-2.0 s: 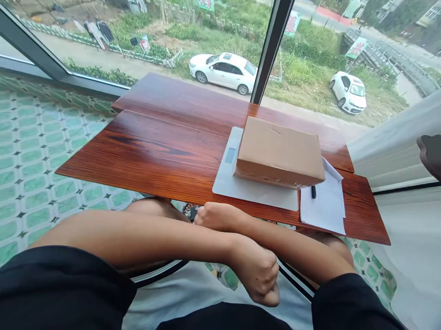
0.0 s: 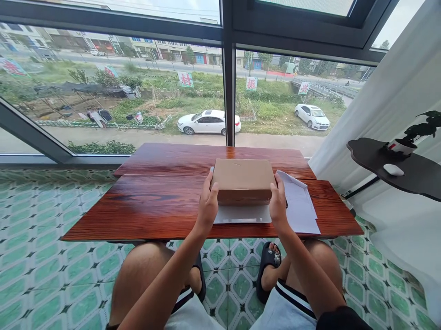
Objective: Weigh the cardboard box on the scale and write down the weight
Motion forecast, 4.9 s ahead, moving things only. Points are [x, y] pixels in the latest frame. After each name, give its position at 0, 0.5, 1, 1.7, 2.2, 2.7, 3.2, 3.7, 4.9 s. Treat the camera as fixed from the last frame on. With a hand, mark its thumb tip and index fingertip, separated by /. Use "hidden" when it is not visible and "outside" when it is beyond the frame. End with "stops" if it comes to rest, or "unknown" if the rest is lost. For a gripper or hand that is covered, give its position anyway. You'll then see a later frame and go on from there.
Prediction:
cardboard box: [243, 181] [244, 181] [244, 180] [246, 180] [242, 177] [227, 174] [197, 170] [165, 172] [166, 184]
left hand: [215, 183]/[210, 173] [218, 183]/[211, 175] [218, 184]/[214, 175] [219, 185]/[214, 174] [214, 184]/[210, 172] [195, 181]/[192, 170] [166, 178]/[163, 166] [130, 180]/[127, 169] [138, 189]/[134, 177]
right hand: [274, 184]/[276, 175] [275, 186]/[273, 177] [276, 187]/[273, 180] [278, 187]/[273, 178] [277, 184]/[270, 176] [262, 180]/[257, 172] [235, 175]/[234, 165] [206, 173]/[204, 165] [197, 183]/[196, 172]

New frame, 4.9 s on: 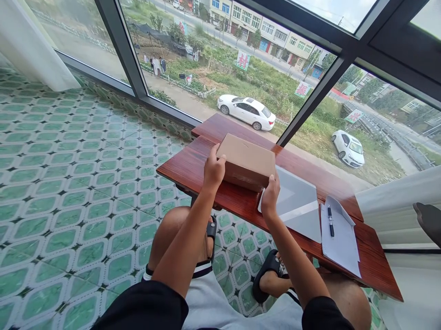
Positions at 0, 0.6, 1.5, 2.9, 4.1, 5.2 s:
black pen: [331, 221] [331, 221] [331, 221] [331, 221] [363, 227] [357, 225]
left hand: [224, 156]/[220, 143] [222, 159]/[220, 146] [253, 163]/[259, 145] [334, 267]/[341, 262] [335, 269]/[343, 271] [333, 269]/[344, 272]
right hand: [274, 175]/[271, 164] [272, 177]/[271, 165] [287, 180]/[289, 169] [321, 217]/[319, 213] [353, 214]/[342, 216] [338, 213]/[338, 222]

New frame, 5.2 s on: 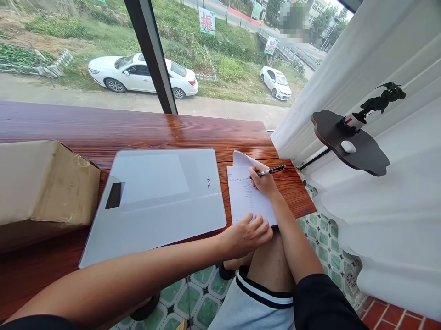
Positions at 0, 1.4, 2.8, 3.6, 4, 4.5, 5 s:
cardboard box: [43, 191] [43, 191] [43, 191] [43, 191] [43, 191] [8, 202] [10, 199]
black pen: [269, 171] [274, 173] [249, 190] stops
left hand: [258, 235]/[268, 229] [258, 235]/[268, 229] [260, 239]/[268, 233] outside unknown
right hand: [249, 169]/[254, 178] [255, 165]/[258, 175] [254, 174]/[242, 168] [200, 175]/[187, 171] [110, 179]/[108, 165] [46, 190]/[93, 163] [44, 191]/[81, 167]

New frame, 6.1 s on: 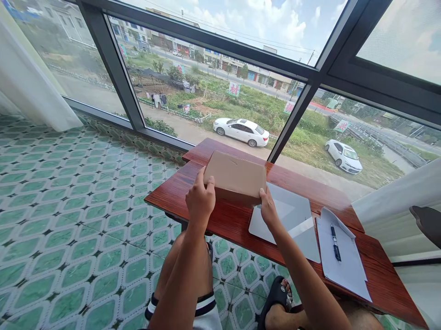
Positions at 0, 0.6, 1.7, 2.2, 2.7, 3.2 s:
cardboard box: [235, 178] [254, 180] [303, 204] [308, 206] stops
left hand: [210, 178]/[205, 168] [229, 181]/[223, 170] unknown
right hand: [262, 188]/[259, 178] [281, 194]/[279, 182] [323, 229]/[327, 211] [322, 229]/[325, 213] stops

